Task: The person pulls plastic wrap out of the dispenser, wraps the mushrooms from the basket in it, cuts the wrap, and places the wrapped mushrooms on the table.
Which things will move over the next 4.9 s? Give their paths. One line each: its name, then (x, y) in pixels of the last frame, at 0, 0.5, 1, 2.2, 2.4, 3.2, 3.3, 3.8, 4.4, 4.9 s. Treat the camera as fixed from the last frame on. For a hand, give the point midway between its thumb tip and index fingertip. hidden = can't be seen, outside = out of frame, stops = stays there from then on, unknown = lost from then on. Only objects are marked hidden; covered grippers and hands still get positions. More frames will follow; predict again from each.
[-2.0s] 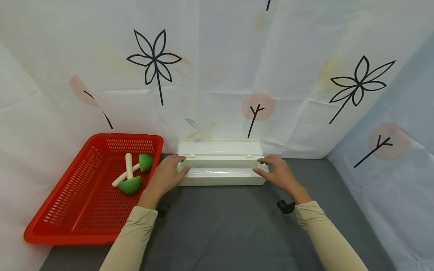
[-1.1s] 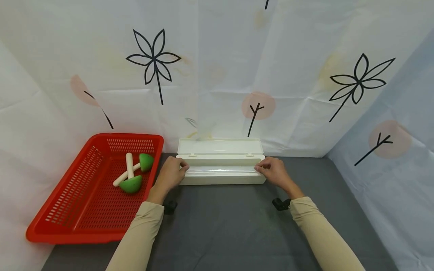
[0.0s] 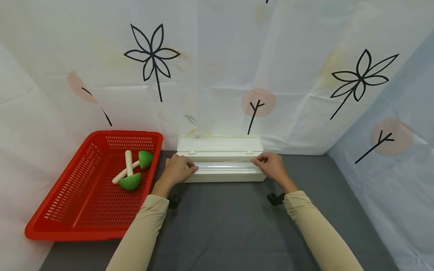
clear plastic wrap: (223, 167) (224, 167) (224, 167) (226, 155) (225, 153) (226, 147) (226, 147) (228, 146) (228, 165) (226, 194)
left hand: (195, 169) (199, 166) (193, 161) (191, 144) (191, 141) (189, 132) (189, 131) (188, 128) (185, 153) (187, 197)
right hand: (253, 162) (252, 159) (255, 164) (262, 148) (263, 146) (271, 137) (271, 136) (276, 133) (280, 156) (273, 199)

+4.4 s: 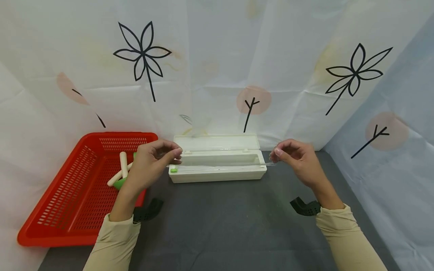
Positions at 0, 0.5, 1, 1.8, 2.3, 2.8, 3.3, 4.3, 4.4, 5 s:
clear plastic wrap: (223, 165) (222, 193) (220, 204) (220, 208) stops
left hand: (179, 154) (182, 198) (188, 229) (194, 239) (191, 227) (147, 179) (126, 165) (125, 173) (125, 173) (127, 166)
right hand: (275, 154) (269, 197) (258, 224) (256, 227) (253, 214) stops

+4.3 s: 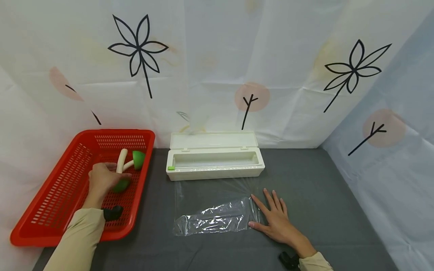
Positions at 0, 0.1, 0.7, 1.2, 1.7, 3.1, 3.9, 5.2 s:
green-capped toy mushroom: (119, 172) (120, 171) (123, 166) (137, 154) (190, 176) (225, 214) (226, 214) (221, 195)
clear plastic wrap: (216, 209) (216, 209) (216, 209) (216, 209) (216, 209) (216, 209) (216, 209) (220, 198)
left hand: (122, 171) (122, 171) (123, 164) (134, 154) (189, 178) (225, 202) (195, 206) (176, 229)

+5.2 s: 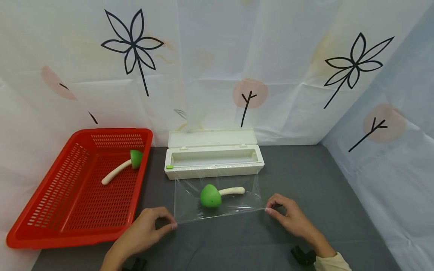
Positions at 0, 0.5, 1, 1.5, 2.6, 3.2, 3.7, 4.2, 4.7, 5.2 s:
green-capped toy mushroom: (220, 193) (219, 182) (219, 181) (218, 182) (218, 163) (219, 153) (219, 147) (220, 142) stops
clear plastic wrap: (218, 197) (219, 185) (219, 181) (218, 181) (217, 163) (218, 154) (219, 148) (220, 143) stops
left hand: (175, 229) (175, 186) (179, 173) (179, 174) (175, 155) (172, 144) (171, 135) (167, 130) stops
right hand: (265, 211) (262, 182) (256, 170) (253, 170) (255, 153) (258, 142) (262, 134) (265, 129) (272, 125) (272, 132)

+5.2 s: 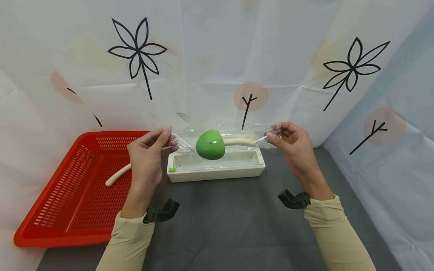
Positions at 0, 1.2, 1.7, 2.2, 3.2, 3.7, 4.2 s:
green-capped toy mushroom: (222, 143) (218, 172) (224, 169) (228, 174) (225, 178) (226, 174) (221, 168)
clear plastic wrap: (222, 142) (221, 167) (223, 167) (225, 172) (226, 176) (228, 173) (223, 168)
left hand: (168, 129) (179, 152) (181, 154) (188, 158) (198, 175) (198, 167) (190, 170)
right hand: (271, 133) (258, 153) (256, 158) (254, 162) (249, 170) (249, 169) (247, 161)

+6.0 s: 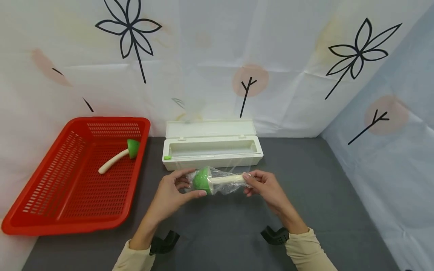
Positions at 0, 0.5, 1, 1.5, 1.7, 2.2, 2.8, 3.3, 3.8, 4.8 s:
green-capped toy mushroom: (214, 181) (213, 177) (210, 174) (212, 173) (214, 173) (215, 170) (215, 177) (211, 179) (212, 185) (212, 185)
clear plastic wrap: (218, 179) (215, 173) (214, 172) (215, 171) (216, 171) (216, 169) (216, 175) (214, 176) (215, 181) (215, 181)
small green cutter slider: (167, 157) (167, 157) (167, 157) (167, 157) (167, 157) (167, 157) (167, 157) (167, 157) (167, 157) (179, 157)
left hand: (198, 181) (194, 179) (190, 172) (189, 165) (195, 171) (194, 177) (194, 182) (195, 186) (166, 158) (178, 159)

